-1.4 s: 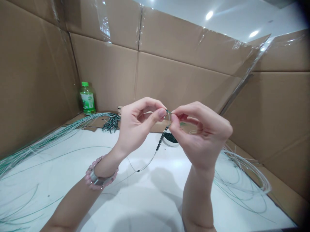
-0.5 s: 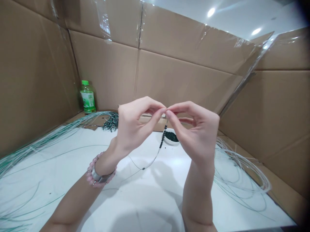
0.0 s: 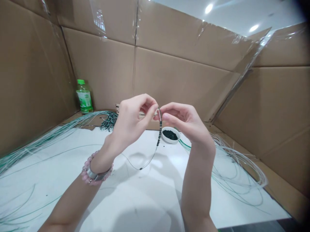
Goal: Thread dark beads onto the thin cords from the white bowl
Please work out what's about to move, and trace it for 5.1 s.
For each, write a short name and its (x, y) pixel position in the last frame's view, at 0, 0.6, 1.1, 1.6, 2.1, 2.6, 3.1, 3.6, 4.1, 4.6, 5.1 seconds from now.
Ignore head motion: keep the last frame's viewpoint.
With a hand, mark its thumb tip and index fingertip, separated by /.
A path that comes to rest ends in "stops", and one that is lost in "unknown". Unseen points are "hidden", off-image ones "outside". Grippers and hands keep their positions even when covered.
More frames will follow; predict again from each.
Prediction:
cord strung with dark beads: (159, 139) (174, 131) (180, 140) (181, 132) (173, 145) (170, 147) (170, 148) (170, 147) (168, 145) (168, 148) (169, 149)
small dark bead: (164, 146) (164, 146) (165, 142) (168, 134) hidden hidden (164, 102) (167, 104) (168, 104) (164, 104) (165, 105)
left hand: (158, 106)/(157, 111) (165, 129)/(165, 132) unknown
right hand: (158, 118)/(159, 117) (184, 99)/(182, 102) (178, 104)/(178, 110) (184, 100)/(185, 104) (175, 108)/(178, 111) (171, 111)/(172, 112) (169, 111)/(171, 112) (170, 112)/(171, 113) (169, 109)/(173, 110) (168, 115)/(172, 113) (169, 114)/(174, 112)

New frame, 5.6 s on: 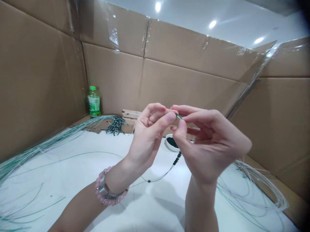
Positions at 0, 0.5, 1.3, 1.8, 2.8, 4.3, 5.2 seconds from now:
cord strung with dark beads: (177, 158) (181, 155) (177, 152) (166, 149) (163, 151) (154, 143) (154, 141)
small dark bead: (176, 115) (181, 119) (177, 114) (170, 109) (171, 112) hidden hidden
left hand: (173, 114)/(165, 110) (181, 117)/(169, 110) (177, 116)/(178, 113) (175, 112)/(169, 111) (175, 114)/(174, 115) (154, 101)/(153, 109) (150, 93)/(150, 103)
right hand: (176, 123)/(180, 123) (178, 125)/(180, 123) (176, 117)/(179, 120) (180, 116)/(178, 122) (181, 119)/(173, 125) (155, 119)/(155, 122) (150, 140)/(152, 126)

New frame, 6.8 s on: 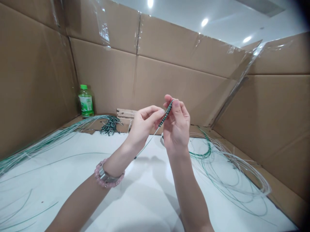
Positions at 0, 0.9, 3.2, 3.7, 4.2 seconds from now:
cord strung with dark beads: (161, 123) (151, 133) (65, 128) hidden hidden
left hand: (167, 110)/(163, 118) (115, 132)/(92, 140) (29, 142)/(30, 143) (108, 132)/(105, 116) unknown
right hand: (173, 100)/(170, 106) (195, 123)/(188, 124) unknown

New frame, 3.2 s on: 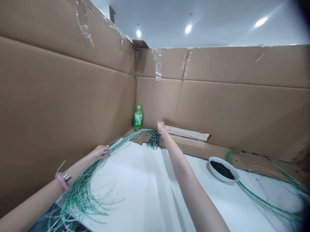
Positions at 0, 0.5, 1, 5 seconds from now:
left hand: (111, 144)/(110, 145) (165, 150)/(159, 134) unknown

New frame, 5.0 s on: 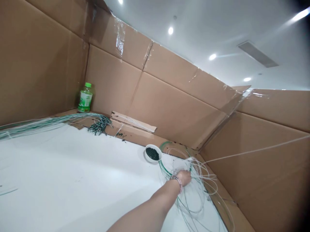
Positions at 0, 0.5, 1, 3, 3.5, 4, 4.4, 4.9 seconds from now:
thin white cord: hidden hidden outside (203, 172) (157, 199) (120, 220) outside outside
thin green cord: hidden hidden (98, 215) hidden outside (27, 231) outside outside
left hand: (193, 186)/(192, 181) (197, 202)/(200, 187) unknown

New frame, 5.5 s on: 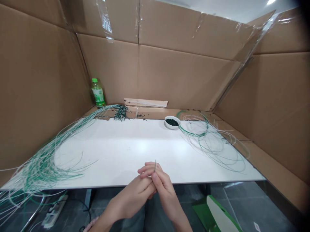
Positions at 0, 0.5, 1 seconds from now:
thin white cord: (155, 168) (153, 162) (151, 157)
thin green cord: (155, 167) (153, 162) (151, 157)

